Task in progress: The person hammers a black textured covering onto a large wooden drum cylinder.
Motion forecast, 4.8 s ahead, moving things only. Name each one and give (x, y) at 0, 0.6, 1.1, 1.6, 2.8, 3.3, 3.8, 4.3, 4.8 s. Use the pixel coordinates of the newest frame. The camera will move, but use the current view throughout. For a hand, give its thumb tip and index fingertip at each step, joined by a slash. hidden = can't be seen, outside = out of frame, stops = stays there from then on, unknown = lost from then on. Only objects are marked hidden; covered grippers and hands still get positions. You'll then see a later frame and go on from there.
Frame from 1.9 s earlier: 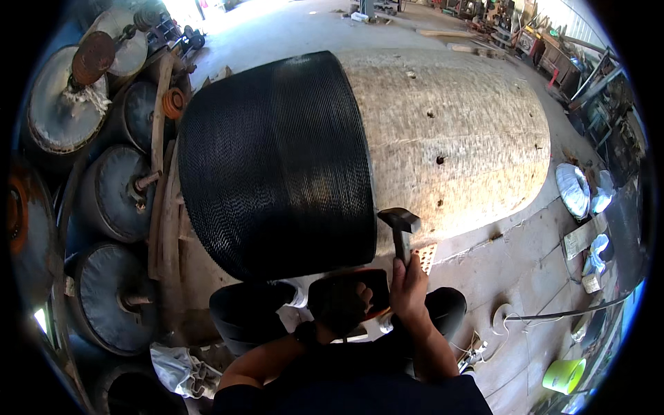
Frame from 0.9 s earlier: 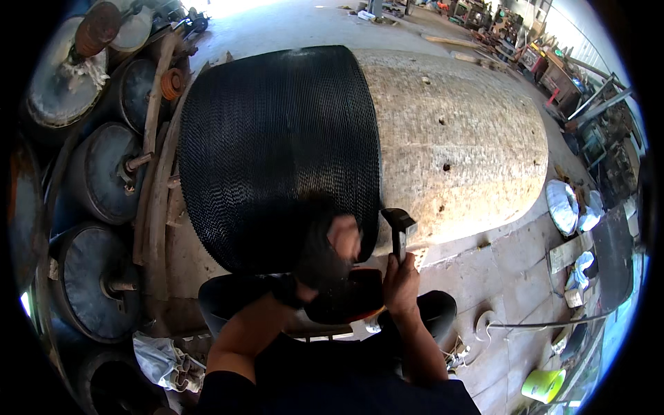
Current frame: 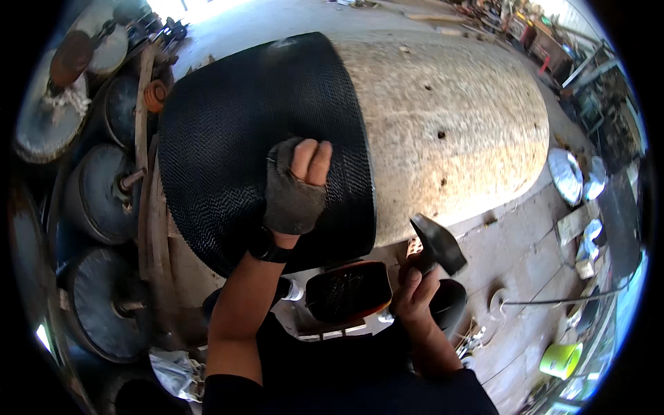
steel hammer with wooden handle: (427, 258) (400, 246) (402, 249) (396, 248) (414, 265) (450, 259) (416, 258) (412, 257) (408, 249)
large wooden drum with black textured covering: (359, 145) (363, 162) stops
left hand: (318, 162)/(331, 146) (369, 231)/(380, 210) (373, 232)/(379, 203) (374, 229)/(380, 199) (358, 295)/(366, 257) (358, 307)/(380, 273) (345, 312)/(373, 286) (359, 310)/(357, 306) (362, 303)/(358, 297)
right hand: (410, 265)/(407, 258) (396, 270)/(402, 269) (397, 273)/(404, 266) (395, 274)/(403, 266) (385, 298)/(387, 288) (410, 285)/(414, 282) (390, 290)/(390, 289) (403, 280)/(408, 274) (404, 272)/(405, 269)

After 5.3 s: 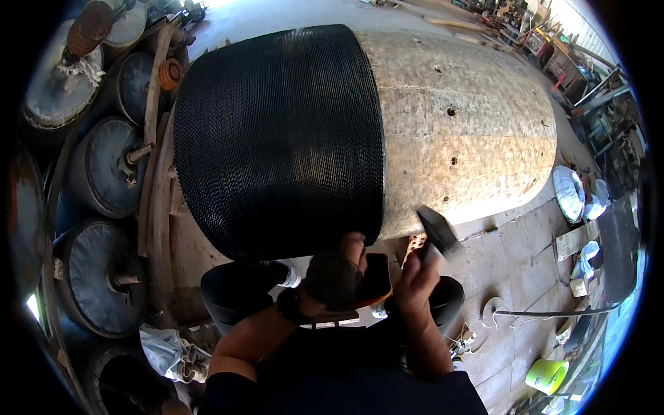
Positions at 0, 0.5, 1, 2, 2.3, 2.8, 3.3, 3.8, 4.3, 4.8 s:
steel hammer with wooden handle: (431, 247) (415, 233) (409, 226) (407, 248) (405, 247) (414, 240) (406, 243) (438, 271) (407, 241) (433, 271)
left hand: (359, 258)/(362, 242) (338, 187)/(348, 180) (336, 182)/(350, 169) (380, 233)/(391, 215) (386, 231)/(394, 203) (389, 226)/(396, 197) (370, 298)/(370, 288) (368, 301)/(367, 297) (369, 297)/(369, 286) (359, 215)/(368, 205)
right hand: (405, 253)/(411, 251) (404, 259)/(407, 253) (403, 246)/(405, 245) (401, 271)/(405, 270) (400, 271)/(404, 267) (408, 268)/(410, 266) (401, 266)/(403, 266) (419, 280)/(412, 277) (400, 266)/(399, 267) (412, 275)/(411, 272)

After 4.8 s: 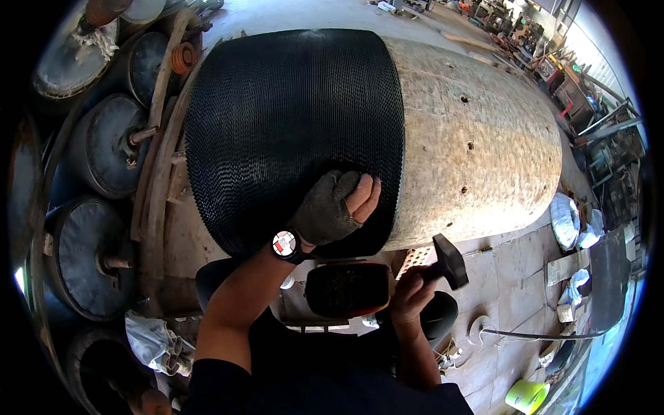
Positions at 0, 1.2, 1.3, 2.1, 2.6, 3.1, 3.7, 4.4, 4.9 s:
steel hammer with wooden handle: (436, 270) (405, 245) (406, 244) (407, 250) (416, 254) (427, 269) (428, 272) (413, 254) (445, 293)
large wooden drum with black textured covering: (387, 141) (382, 153) (384, 153) (386, 163) stops
left hand: (364, 196)/(376, 185) (348, 152)/(364, 132) (352, 150)/(371, 130) (389, 224)/(405, 195) (386, 244)/(395, 217) (363, 299)/(359, 295) (357, 303)/(355, 292) (354, 182)/(369, 170) (356, 184)/(369, 174)
right hand: (413, 272)/(411, 269) (396, 266)/(403, 264) (396, 268)/(401, 267) (402, 271)/(404, 269) (405, 277)/(409, 275) (411, 276)/(412, 273) (412, 287)/(407, 289) (405, 280)/(406, 279) (421, 290)/(415, 285)

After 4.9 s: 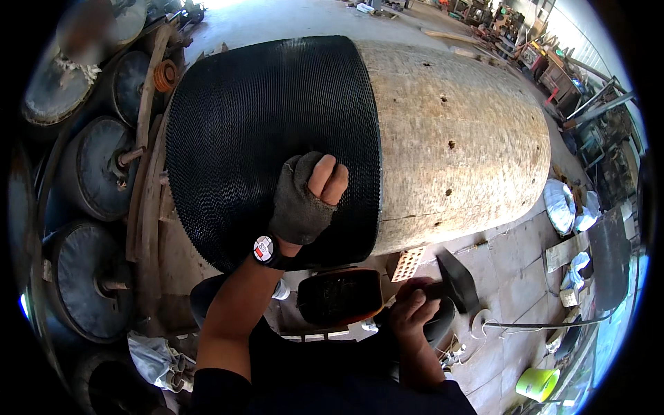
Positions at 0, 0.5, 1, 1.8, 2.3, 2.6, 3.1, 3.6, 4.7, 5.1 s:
steel hammer with wooden handle: (441, 288) (401, 237) (420, 270) (391, 257) (396, 258) (400, 262) (400, 256) (437, 285) (395, 251) (392, 263)
large wooden drum with black textured covering: (368, 148) (368, 148) (368, 148) (368, 148) (368, 148) (368, 148) (368, 148) (368, 148) (368, 148) (368, 187)
left hand: (335, 182)/(346, 170) (331, 173)/(342, 160) (331, 170)/(342, 158) (369, 245)/(385, 235) (377, 236)/(389, 211) (377, 238)/(385, 207) (359, 316)/(360, 305) (362, 315)/(361, 309) (337, 213)/(348, 205) (326, 211)/(339, 203)
right hand: (415, 287)/(408, 283) (393, 262)/(397, 261) (403, 275)/(404, 272) (385, 281)/(391, 284) (389, 282)/(396, 278) (391, 283)/(399, 278) (395, 284)/(399, 284) (410, 287)/(406, 284) (390, 276)/(394, 276) (384, 283)/(390, 285)

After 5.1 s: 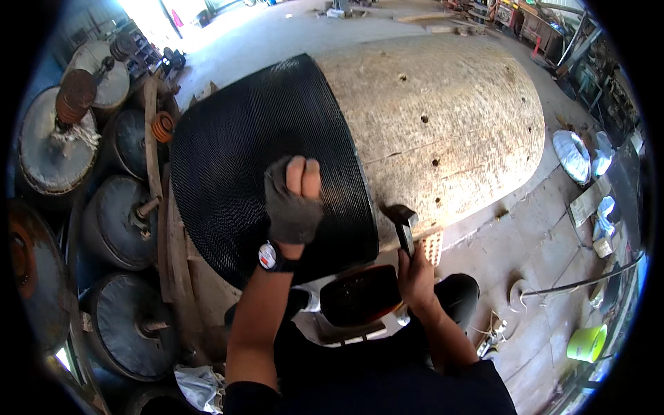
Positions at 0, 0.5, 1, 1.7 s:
steel hammer with wooden handle: (404, 229) (406, 244) (412, 246) (423, 255)
large wooden drum with black textured covering: (357, 155) (367, 166) stops
left hand: (310, 177)/(316, 162) (373, 234)/(381, 209) (381, 227)/(379, 193) (387, 307)/(383, 303)
right hand: (400, 253)/(408, 254) (406, 267)/(411, 264) (406, 269)/(413, 263) (414, 270)/(417, 265)

